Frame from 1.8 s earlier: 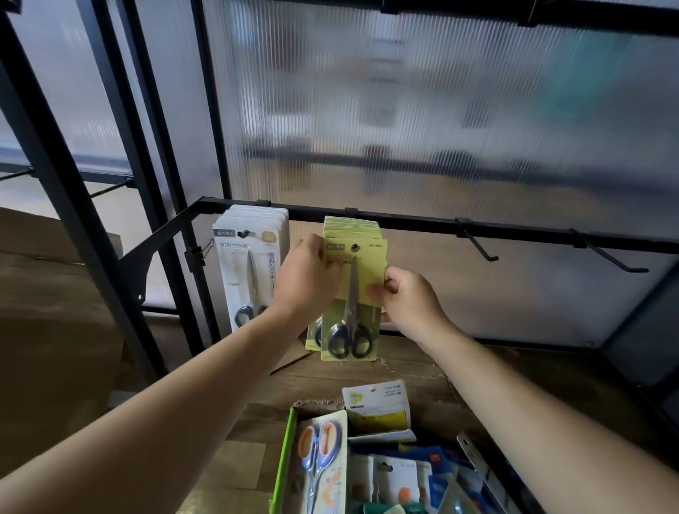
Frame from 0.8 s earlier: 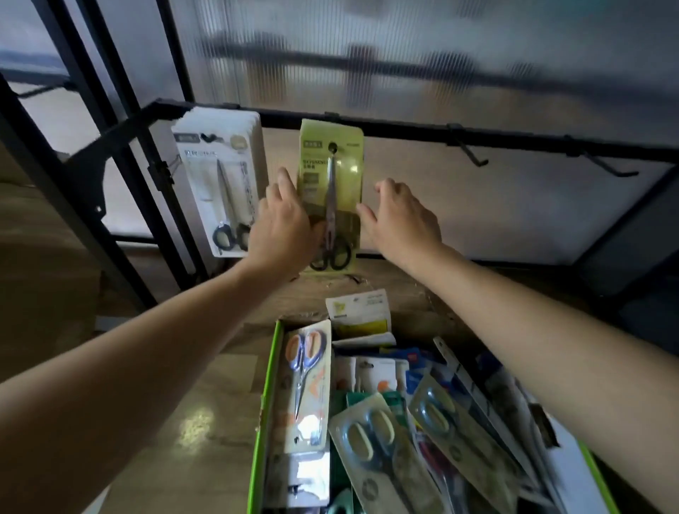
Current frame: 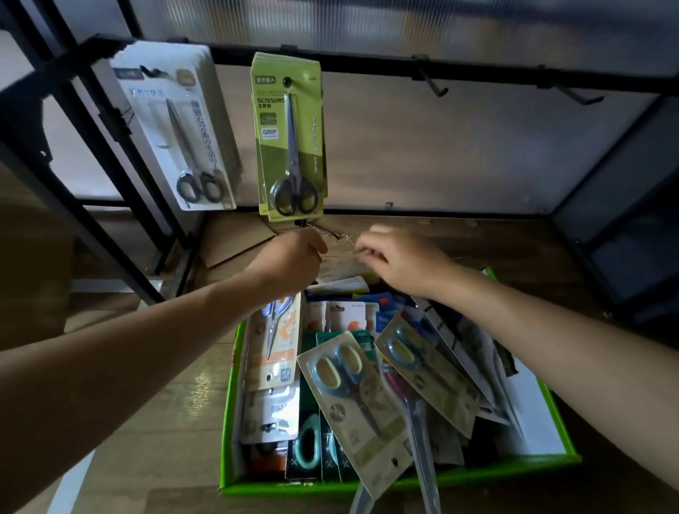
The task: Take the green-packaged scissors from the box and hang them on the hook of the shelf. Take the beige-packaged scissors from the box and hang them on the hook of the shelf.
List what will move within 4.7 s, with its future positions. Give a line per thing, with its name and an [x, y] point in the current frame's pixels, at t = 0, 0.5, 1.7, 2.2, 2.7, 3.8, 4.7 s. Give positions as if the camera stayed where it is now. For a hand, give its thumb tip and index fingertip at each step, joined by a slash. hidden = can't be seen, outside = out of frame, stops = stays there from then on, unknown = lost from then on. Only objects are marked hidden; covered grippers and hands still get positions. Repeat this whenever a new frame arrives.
beige-packaged blue and orange scissors: [339, 258] [383, 238] [417, 209] [424, 175] [448, 137] [424, 107] [426, 81]
left hand: [306, 252]/[328, 252] [352, 242]/[362, 251] [372, 225]/[376, 217] [407, 128]/[405, 131] [425, 87]/[430, 75] [406, 115]/[408, 59] [335, 250]/[344, 229]
right hand: [354, 256]/[354, 260] [416, 228]/[409, 225] [446, 213]/[454, 212] [440, 152]/[437, 147] [475, 112]/[467, 112] [445, 90]/[439, 99] [355, 285]/[346, 280]

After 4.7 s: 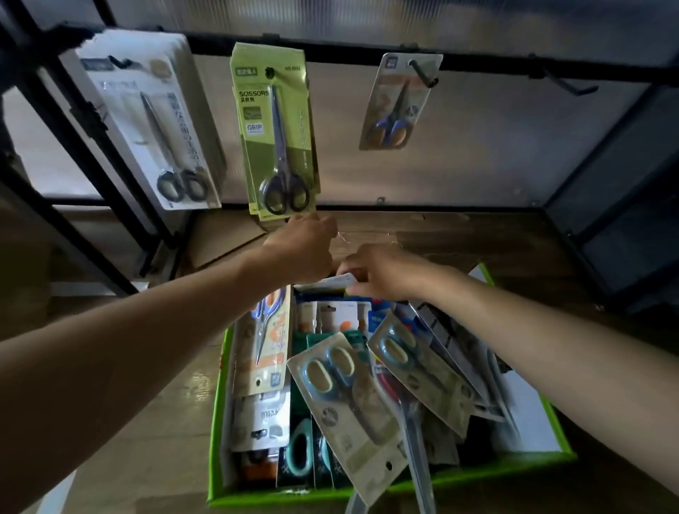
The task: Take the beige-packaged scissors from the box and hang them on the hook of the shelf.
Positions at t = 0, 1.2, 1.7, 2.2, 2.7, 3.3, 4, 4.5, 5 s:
beige-packaged blue and orange scissors: [329, 283] [387, 218] [401, 176] [417, 145] [413, 143] [407, 114] stops
left hand: [325, 249]/[335, 226] [387, 165]/[369, 159] [378, 127]/[380, 133] [402, 85]/[402, 93] [389, 92]/[399, 95] [397, 97]/[388, 77] [401, 279]/[392, 256] [348, 293]/[354, 298] [331, 294]/[340, 296]
right hand: [346, 285]/[337, 279] [372, 210]/[367, 183] [425, 163]/[424, 148] [450, 111]/[446, 111] [445, 105]/[443, 105] [434, 88]/[445, 94] [393, 280]/[395, 268] [400, 367]/[374, 331] [384, 330]/[375, 298]

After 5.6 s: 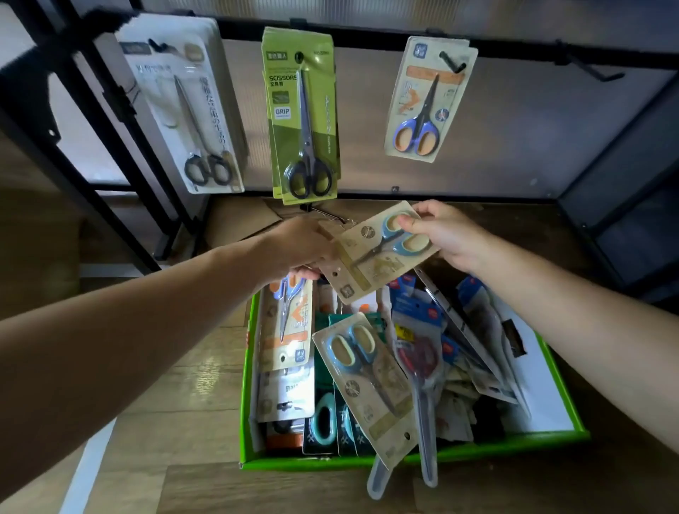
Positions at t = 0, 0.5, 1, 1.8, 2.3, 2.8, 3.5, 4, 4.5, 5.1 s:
beige-packaged light blue scissors: [378, 251] [351, 237] [435, 201] [515, 167] [503, 192] [477, 198] [616, 135] [602, 146] [575, 137] [545, 113]
left hand: [329, 259]/[335, 253] [336, 195]/[333, 210] [404, 172]/[403, 178] [477, 101]/[472, 112] [462, 146]/[465, 167] [438, 141]/[449, 158] [606, 76]/[601, 83] [585, 87]/[592, 96] [564, 89]/[570, 95] [562, 106]/[553, 74]
right hand: [394, 222]/[399, 215] [388, 253]/[380, 255] [422, 194]/[420, 191] [500, 145]/[485, 142] [491, 162]/[477, 164] [471, 167]/[462, 162] [645, 100]/[640, 91] [628, 107]/[607, 114] [606, 98]/[589, 108] [578, 83]/[586, 87]

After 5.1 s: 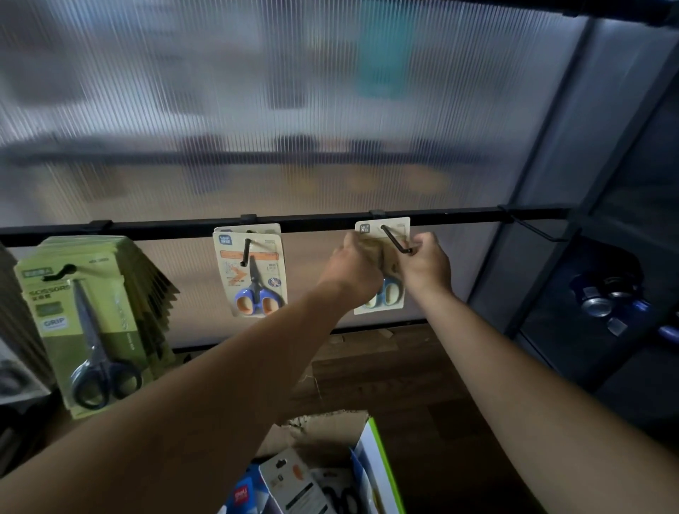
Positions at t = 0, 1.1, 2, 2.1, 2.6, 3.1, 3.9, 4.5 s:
beige-packaged light blue scissors: [382, 266] [386, 243] stops
beige-packaged light blue scissors: hidden outside outside outside [235, 438] [281, 413] [394, 319] [407, 309]
left hand: [376, 271]/[367, 240] outside outside outside [173, 484]/[180, 467] [250, 368]/[250, 382] [380, 253]/[377, 268] [397, 239]/[392, 255]
right hand: [399, 241]/[411, 241] outside outside/[166, 502] outside/[188, 472] [268, 414]/[296, 395] [297, 380]/[298, 371] [423, 276]/[424, 266] [437, 261]/[430, 254]

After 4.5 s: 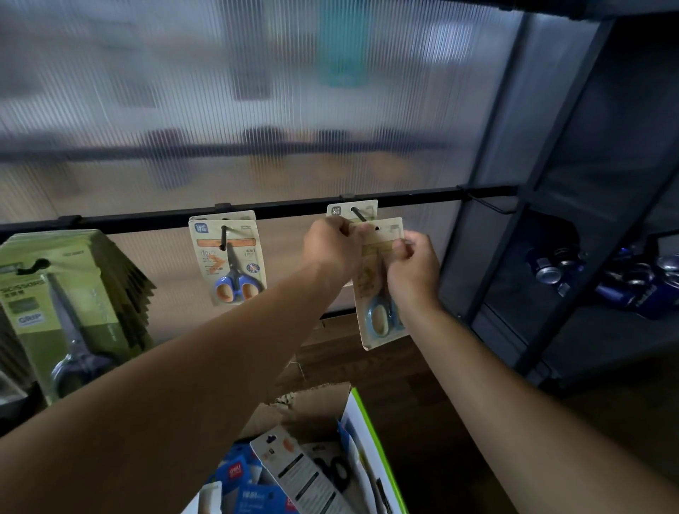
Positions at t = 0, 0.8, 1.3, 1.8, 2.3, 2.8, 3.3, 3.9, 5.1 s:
beige-packaged light blue scissors: [380, 284] [356, 253] [352, 245] stops
beige-packaged blue and orange scissors: outside outside outside outside outside outside outside [194, 421] [224, 300]
left hand: [366, 218]/[362, 233] [352, 240]/[344, 214] [326, 288]/[324, 235] [184, 430]/[196, 369] outside/[52, 486] outside/[47, 505] [113, 485]/[127, 435] [157, 443]/[143, 449] [194, 261]/[178, 262]
right hand: [404, 237]/[397, 232] [377, 223]/[381, 222] [355, 269]/[373, 265] [204, 416]/[214, 371] outside/[96, 501] outside [128, 497]/[139, 476] [227, 392]/[229, 379] [248, 267]/[255, 263]

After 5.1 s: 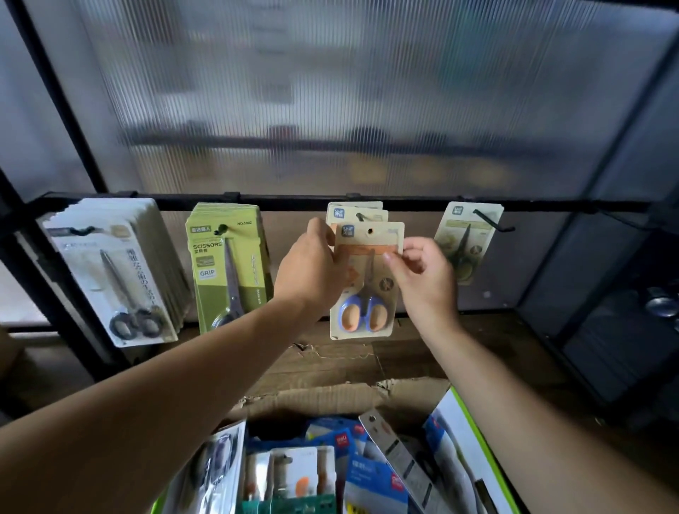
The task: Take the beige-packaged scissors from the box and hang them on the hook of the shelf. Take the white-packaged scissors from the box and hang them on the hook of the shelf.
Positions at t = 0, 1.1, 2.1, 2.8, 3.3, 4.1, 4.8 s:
beige-packaged blue and orange scissors: [366, 280] [351, 253] [354, 247] stops
white-packaged black scissors: [212, 475] [212, 475] outside [270, 496] [248, 448] [200, 438] [120, 377]
left hand: [344, 241]/[331, 240] [313, 299]/[312, 251] [200, 466]/[209, 407] [204, 425]/[207, 381] [232, 449]/[229, 452] [205, 384]/[203, 367] [101, 291]/[105, 302]
right hand: [384, 253]/[397, 249] [358, 284]/[376, 279] [205, 477]/[241, 413] [273, 407]/[278, 385] [310, 387]/[324, 356] [231, 393]/[242, 380] [186, 326]/[178, 331]

